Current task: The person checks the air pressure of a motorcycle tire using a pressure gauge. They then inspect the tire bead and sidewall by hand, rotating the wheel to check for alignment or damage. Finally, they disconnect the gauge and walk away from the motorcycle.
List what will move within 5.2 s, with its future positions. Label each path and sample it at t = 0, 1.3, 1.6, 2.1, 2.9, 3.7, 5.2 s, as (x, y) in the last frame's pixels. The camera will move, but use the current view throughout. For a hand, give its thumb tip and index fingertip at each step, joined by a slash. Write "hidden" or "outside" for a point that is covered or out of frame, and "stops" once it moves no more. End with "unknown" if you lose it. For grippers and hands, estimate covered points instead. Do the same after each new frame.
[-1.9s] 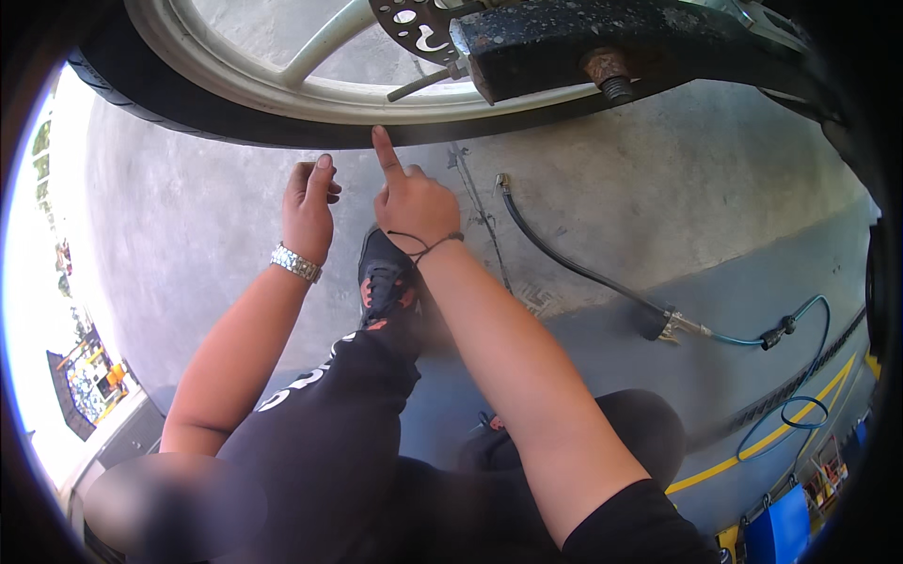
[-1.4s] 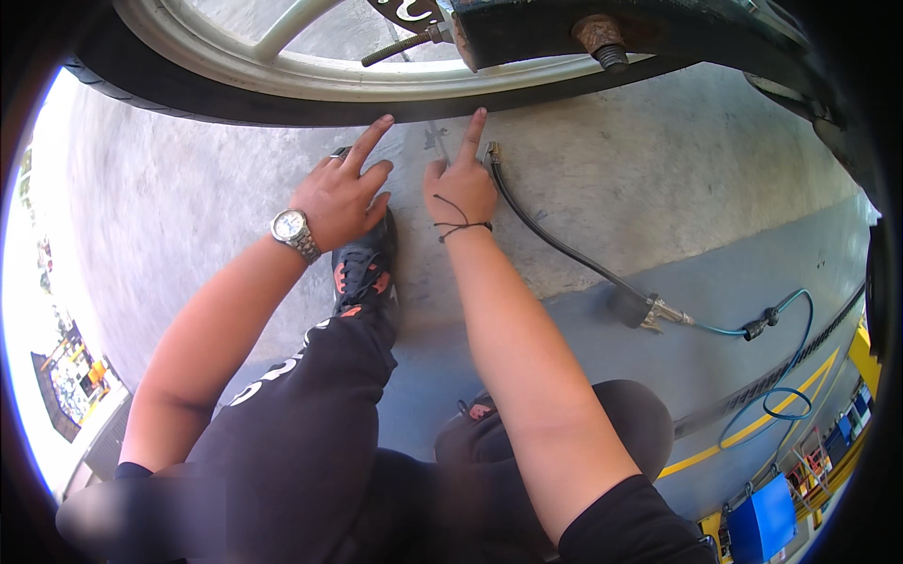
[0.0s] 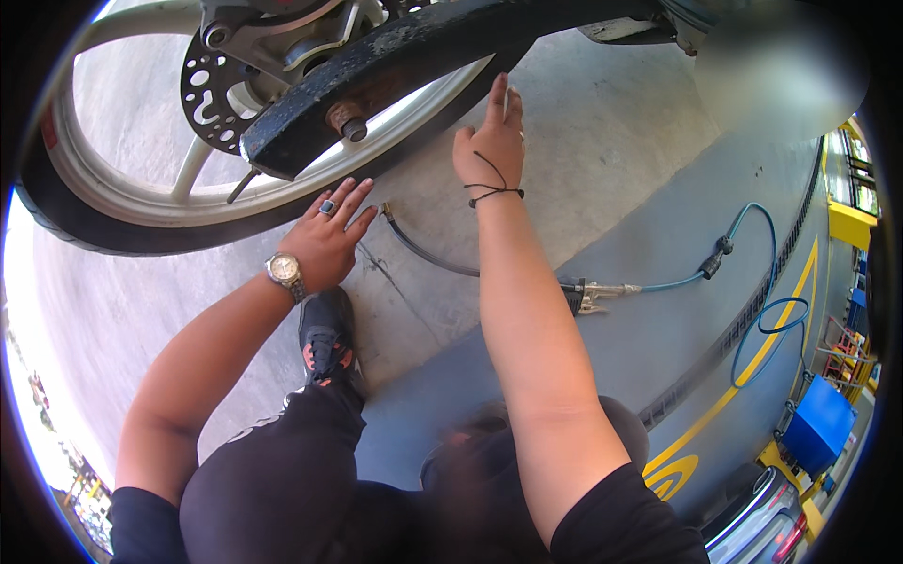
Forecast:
left hand: (341, 243)/(370, 208) (397, 523)/(398, 427) (415, 498)/(399, 405) (390, 501)/(369, 412) (385, 518)/(377, 417) (419, 526)/(405, 430) outside/(448, 485)
right hand: (470, 127)/(501, 81) (397, 167)/(410, 131) (318, 178)/(328, 154) (270, 210)/(287, 188) (258, 192)/(291, 174) (234, 176)/(282, 177) (243, 161)/(294, 171)

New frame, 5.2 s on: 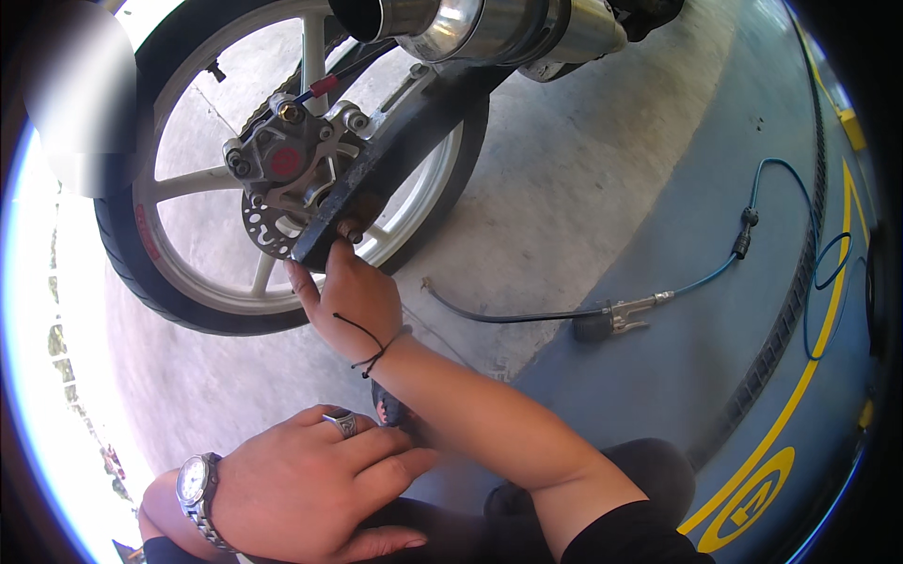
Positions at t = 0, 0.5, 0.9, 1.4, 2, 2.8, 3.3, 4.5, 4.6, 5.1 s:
left hand: (425, 539)/(431, 458) (419, 541)/(423, 466) (415, 542)/(359, 500) (425, 540)/(433, 479) (430, 548)/(392, 497) (415, 544)/(442, 492) (418, 538)/(425, 482) (137, 217)/(139, 200) stops
right hand: (295, 265)/(334, 266) (294, 263)/(332, 265) (295, 267)/(333, 268) (297, 266)/(335, 276) (312, 267)/(340, 266) (327, 271)/(358, 271) (331, 273)/(363, 269) (324, 275)/(357, 274) stops

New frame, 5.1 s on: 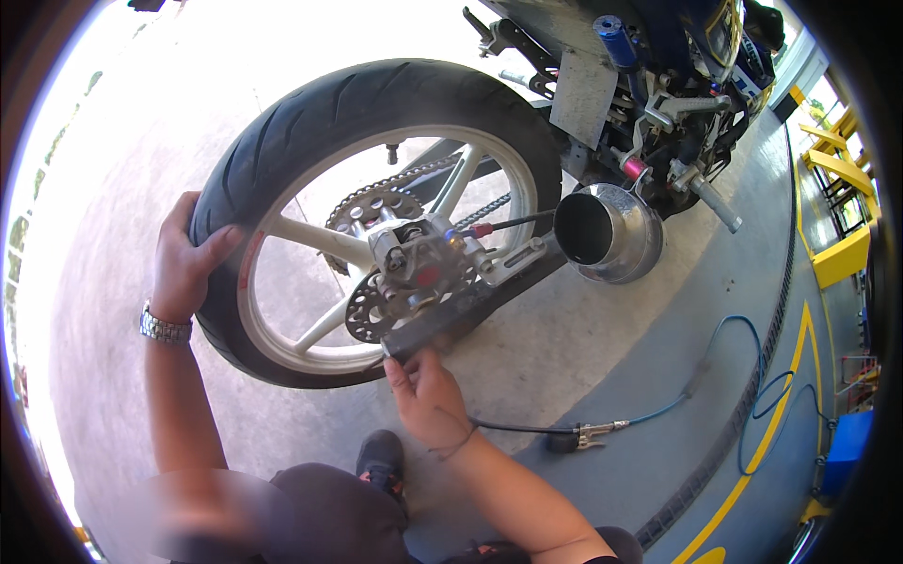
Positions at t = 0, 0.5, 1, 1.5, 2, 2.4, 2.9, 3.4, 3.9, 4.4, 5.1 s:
tire inflator with pressure gauge: (576, 436) (575, 437) (556, 453) (511, 462) (493, 494) (480, 517) (469, 533) (465, 537) (463, 532) (466, 531) (503, 492)
blue air hose: (703, 367) (703, 367) (686, 373) (669, 373) (653, 398) (637, 396) (641, 427) (644, 418) (696, 420) (684, 438) (665, 416)
left hand: (239, 229)/(218, 200) (435, 451)/(427, 420) (490, 480)/(497, 452) (435, 476)/(445, 467) (423, 503)/(419, 472) (431, 532)/(462, 502) (437, 544)/(439, 542) (444, 543)/(442, 542) (449, 537)/(441, 536) (450, 536)/(443, 536) (477, 500)/(473, 495)
right hand: (388, 365)/(410, 368) (497, 436)/(504, 421) (489, 477)/(490, 460) (569, 444)/(560, 427) (523, 485)/(527, 475) (527, 507)/(521, 493) (522, 527)/(521, 515) (550, 516)/(557, 506) (612, 526)/(625, 527) (587, 533)/(598, 533) (561, 496)/(570, 490)

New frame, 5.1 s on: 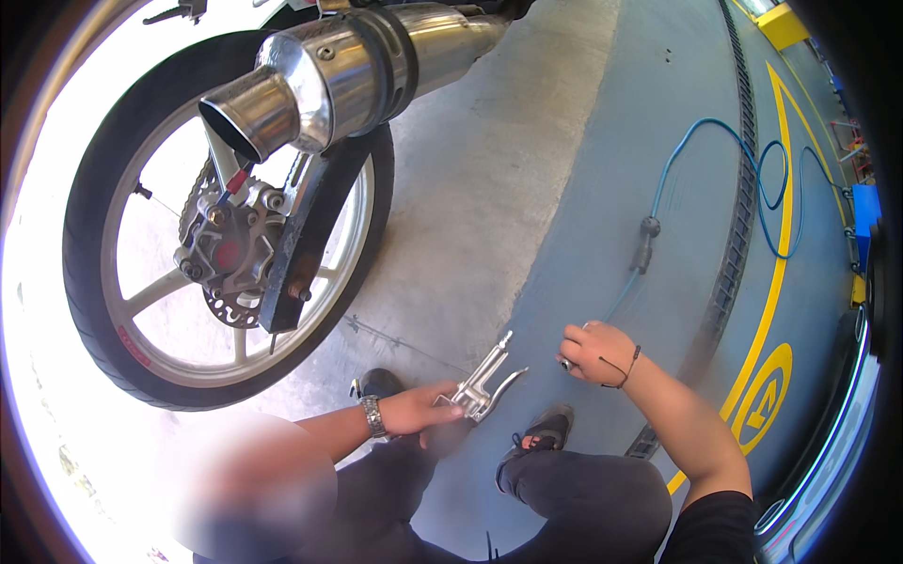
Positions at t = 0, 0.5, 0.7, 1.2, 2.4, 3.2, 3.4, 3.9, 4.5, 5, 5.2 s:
tire inflator with pressure gauge: (471, 399) outside hidden hidden hidden hidden hidden hidden hidden hidden hidden
blue air hose: (649, 227) (808, 351) hidden hidden hidden hidden hidden hidden hidden hidden hidden
left hand: (463, 410)/(469, 400) outside/(549, 528) unknown
right hand: (566, 362)/(572, 353) outside/(642, 555) unknown

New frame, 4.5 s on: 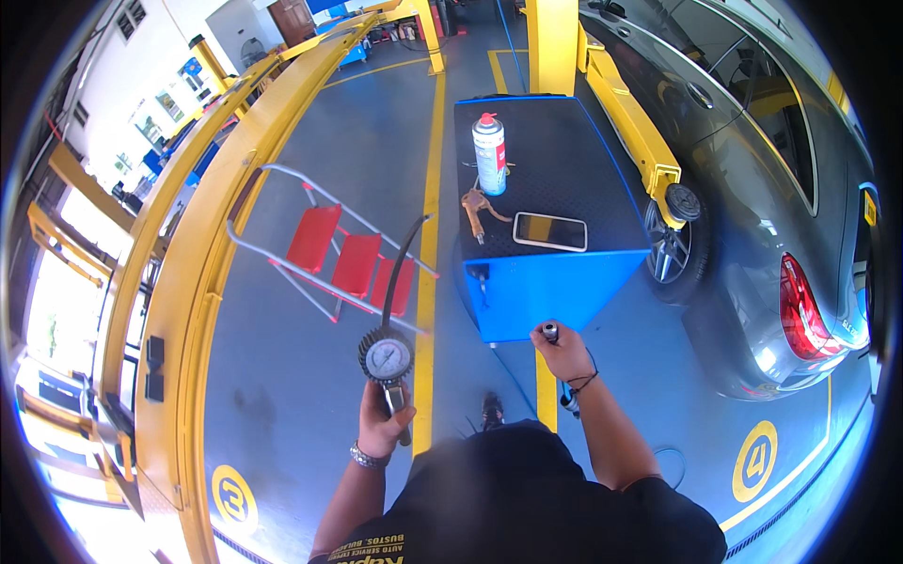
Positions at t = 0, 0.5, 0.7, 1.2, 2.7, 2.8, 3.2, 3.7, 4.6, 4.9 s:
tire inflator with pressure gauge: (387, 362) (355, 227) (381, 157) (485, 119) (491, 112) stops
blue air hose: (567, 395) (475, 267) (502, 258) (449, 216) (477, 42) (472, 27) (455, 7) outside (447, 31) (440, 39)
left hand: (412, 412)/(395, 379) (362, 278)/(348, 247) (384, 201)/(379, 169) (478, 145)/(485, 126) (426, 90)/(434, 94) (437, 74)/(445, 76) outside outside/(486, 1) (451, 42)/(448, 48) (446, 53)/(441, 55)
right hand: (533, 336)/(537, 338) (455, 267)/(462, 272) (436, 235)/(435, 245) (436, 210)/(443, 216) (424, 70)/(421, 76) (427, 46)/(427, 51) outside outside/(469, 3) (423, 40)/(419, 42) (419, 42)/(415, 47)

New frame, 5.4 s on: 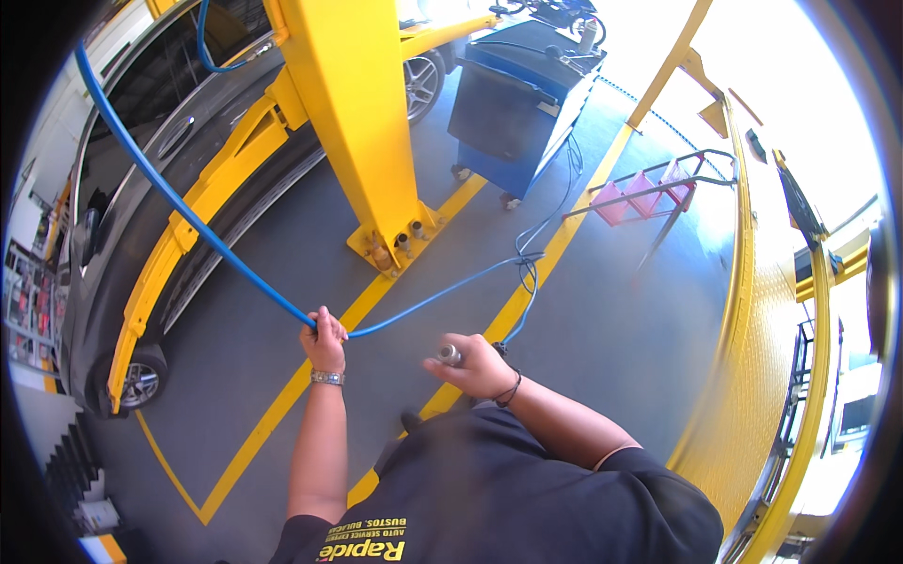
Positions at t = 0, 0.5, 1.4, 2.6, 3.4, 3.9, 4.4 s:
blue air hose: (360, 333) (364, 330) (320, 370) (363, 385) (422, 385) (316, 314) (282, 140)
left hand: (321, 308)/(326, 328) (334, 281)/(338, 305) (301, 331)/(302, 354) (348, 294)/(349, 318) (384, 341)/(391, 359) (345, 315)/(357, 330) (281, 212)/(271, 197)
right hand: (427, 367)/(444, 362) (487, 377)/(504, 378) (505, 291)/(513, 302) (507, 313)/(517, 320) (486, 210)/(498, 215) (496, 255)/(501, 264) (415, 251)/(412, 260)

